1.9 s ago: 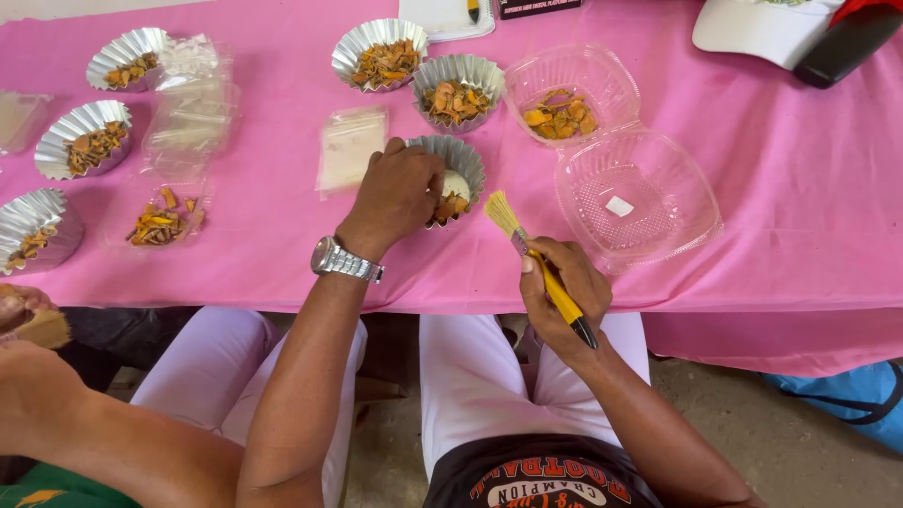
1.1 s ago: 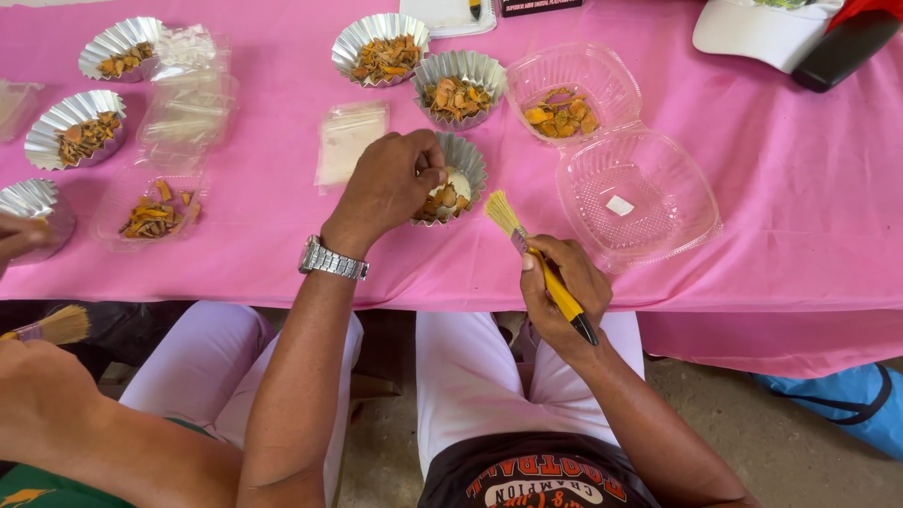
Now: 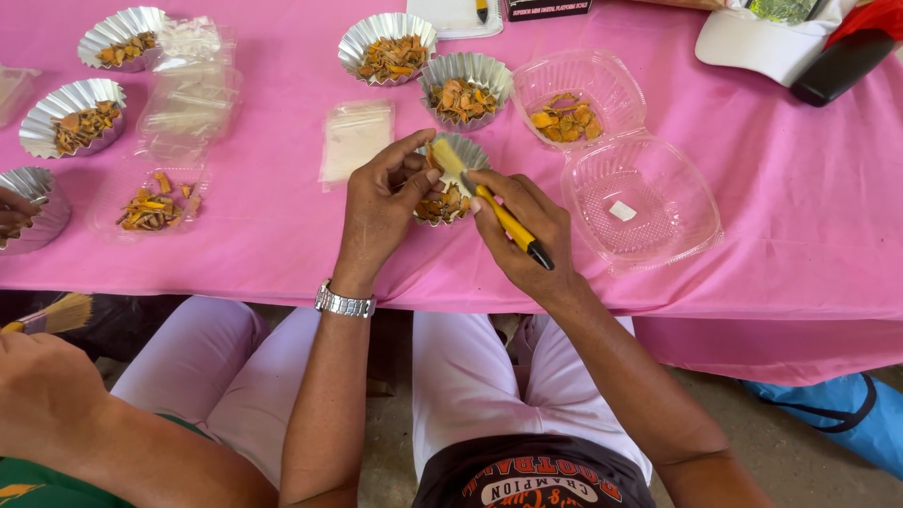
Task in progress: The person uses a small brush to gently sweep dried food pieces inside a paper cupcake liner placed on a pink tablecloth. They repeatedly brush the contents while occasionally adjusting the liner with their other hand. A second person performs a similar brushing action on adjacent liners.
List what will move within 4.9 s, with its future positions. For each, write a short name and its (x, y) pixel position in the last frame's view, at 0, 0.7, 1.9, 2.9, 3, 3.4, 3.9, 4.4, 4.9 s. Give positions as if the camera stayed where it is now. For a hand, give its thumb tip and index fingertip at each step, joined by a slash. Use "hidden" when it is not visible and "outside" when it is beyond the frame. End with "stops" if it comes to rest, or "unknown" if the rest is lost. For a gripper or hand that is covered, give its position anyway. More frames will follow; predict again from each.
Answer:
yellow-handled brush: (494, 206) (484, 215) (478, 222) (481, 222) (490, 213) (482, 221) (485, 217) (484, 226) (489, 214)
broad orange-brown dried slice: (430, 159) (417, 175) (412, 177) (419, 179) stops
left hand: (431, 173)/(431, 131) (425, 185)/(412, 145) (423, 191)/(418, 156) (427, 192)/(420, 158) (429, 192)/(421, 158) (426, 193)/(417, 160) (426, 192)/(419, 159) stops
right hand: (473, 197)/(469, 171) (465, 204)/(453, 188) (460, 211)/(450, 195) (464, 207)/(455, 192) (475, 196)/(465, 177) (467, 206)/(457, 187) (469, 201)/(460, 184) (468, 211)/(458, 195) (474, 201)/(464, 183)

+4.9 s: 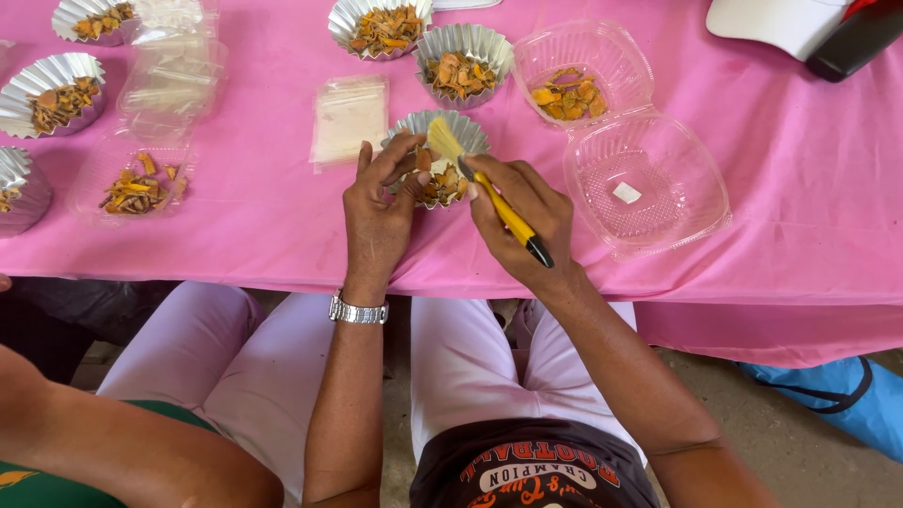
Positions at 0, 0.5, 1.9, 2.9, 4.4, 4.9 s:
yellow-handled brush: (492, 193) (488, 204) (498, 213) (501, 197) (491, 216) (497, 209)
right hand: (476, 180)/(466, 160) (470, 188)/(461, 172) (479, 190)/(469, 179) (488, 179)/(480, 161) (469, 199)/(462, 180) (481, 190)/(469, 175)

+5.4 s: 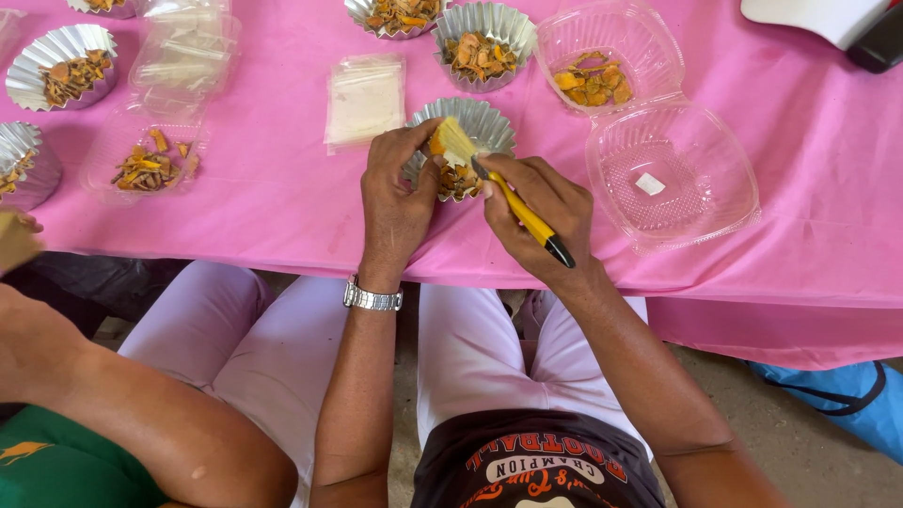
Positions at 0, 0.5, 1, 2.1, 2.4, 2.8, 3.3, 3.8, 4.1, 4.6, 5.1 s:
yellow-handled brush: (506, 195) (511, 196) (506, 199) (501, 193) (503, 193) (516, 195) (497, 203) (521, 184) (516, 193) (517, 198) (525, 192)
broad orange-brown dried slice: (436, 144) (437, 141) (435, 146) (434, 146) (435, 145) (439, 144) (435, 142) (445, 116) (562, 46) (599, 80) (620, 89)
left hand: (437, 159)/(438, 118) (441, 160)/(441, 118) (436, 162)/(439, 120) (437, 162)/(436, 123) (435, 159)/(438, 123) (438, 161)/(437, 124) (435, 162)/(436, 124) (432, 137)/(443, 101) (543, 49)/(565, 42) (570, 70)/(598, 78) (581, 39)/(605, 47)
right hand: (491, 178)/(479, 158) (494, 180)/(485, 162) (488, 182)/(476, 163) (479, 177)/(473, 160) (487, 177)/(480, 165) (501, 174)/(492, 159) (479, 187)/(470, 173) (507, 167)/(504, 152) (505, 174)/(502, 156) (510, 187)/(517, 186) (517, 175)/(514, 156)

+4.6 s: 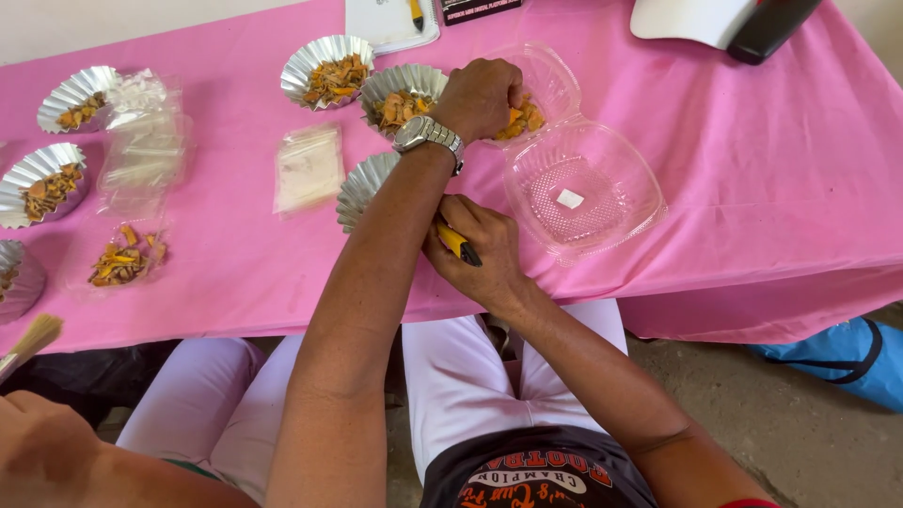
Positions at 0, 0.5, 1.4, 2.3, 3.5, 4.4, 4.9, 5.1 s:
yellow-handled brush: (446, 234) (448, 229) (456, 201) (446, 225) (419, 243) (430, 230) (426, 239) (424, 236)
pale yellow dried slice: hidden hidden hidden (383, 184) (361, 209) stops
left hand: (489, 109)/(514, 112) (485, 84)/(507, 87) (402, 219)/(406, 211) (385, 188)/(384, 173) (370, 221)/(357, 197) (363, 219)/(359, 206) stops
right hand: (438, 225)/(443, 224) (439, 215)/(431, 200) (447, 195)/(445, 167) (430, 212)/(422, 195) (400, 235)/(386, 219) (415, 218)/(403, 204) (408, 227)/(395, 211) (408, 224)/(396, 212)

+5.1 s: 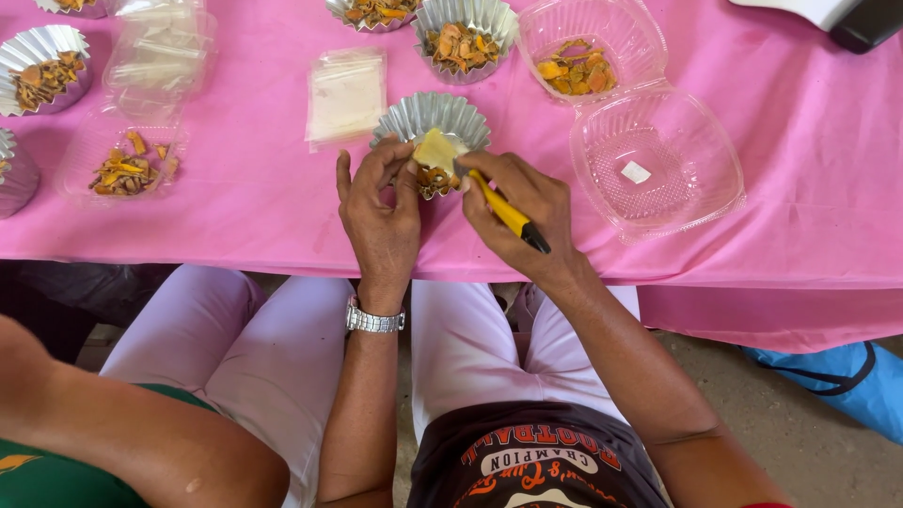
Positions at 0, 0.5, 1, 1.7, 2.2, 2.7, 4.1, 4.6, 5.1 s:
left hand: (411, 165)/(410, 151) (411, 162)/(410, 150) (420, 166)/(410, 143) (395, 157)/(401, 144) (394, 159)/(399, 131) (399, 163)/(401, 133) stops
right hand: (469, 175)/(459, 160) (471, 180)/(461, 160) (467, 186)/(457, 162) (460, 193)/(450, 171) (469, 188)/(459, 164) (472, 186)/(464, 157) (461, 195)/(458, 171) (454, 199)/(449, 174) (460, 188)/(449, 166)

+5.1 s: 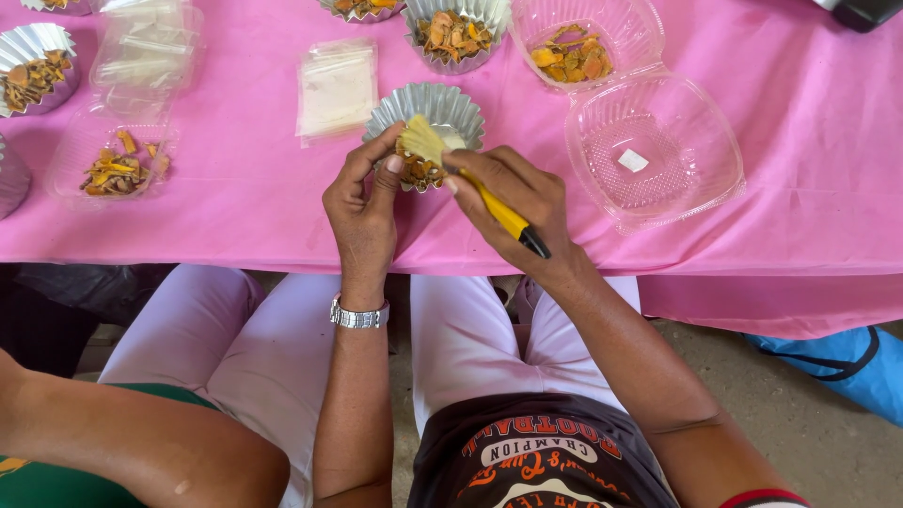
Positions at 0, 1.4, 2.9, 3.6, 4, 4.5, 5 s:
yellow-handled brush: (480, 189) (493, 192) (529, 166) (528, 166) (503, 178) (513, 187) (517, 178)
pale yellow dried slice: (401, 145) (522, 27) (604, 75) stops
left hand: (397, 155)/(397, 124) (520, 33)/(530, 20) (427, 150)/(422, 151) (434, 120)/(434, 115) (435, 117)/(443, 102) (428, 117)/(437, 104) (432, 119)/(442, 91)
right hand: (453, 176)/(441, 154) (468, 170)/(465, 152) (510, 158)/(518, 120) (511, 156)/(515, 118) (480, 170)/(477, 138) (497, 163)/(487, 142) (501, 156)/(497, 130)

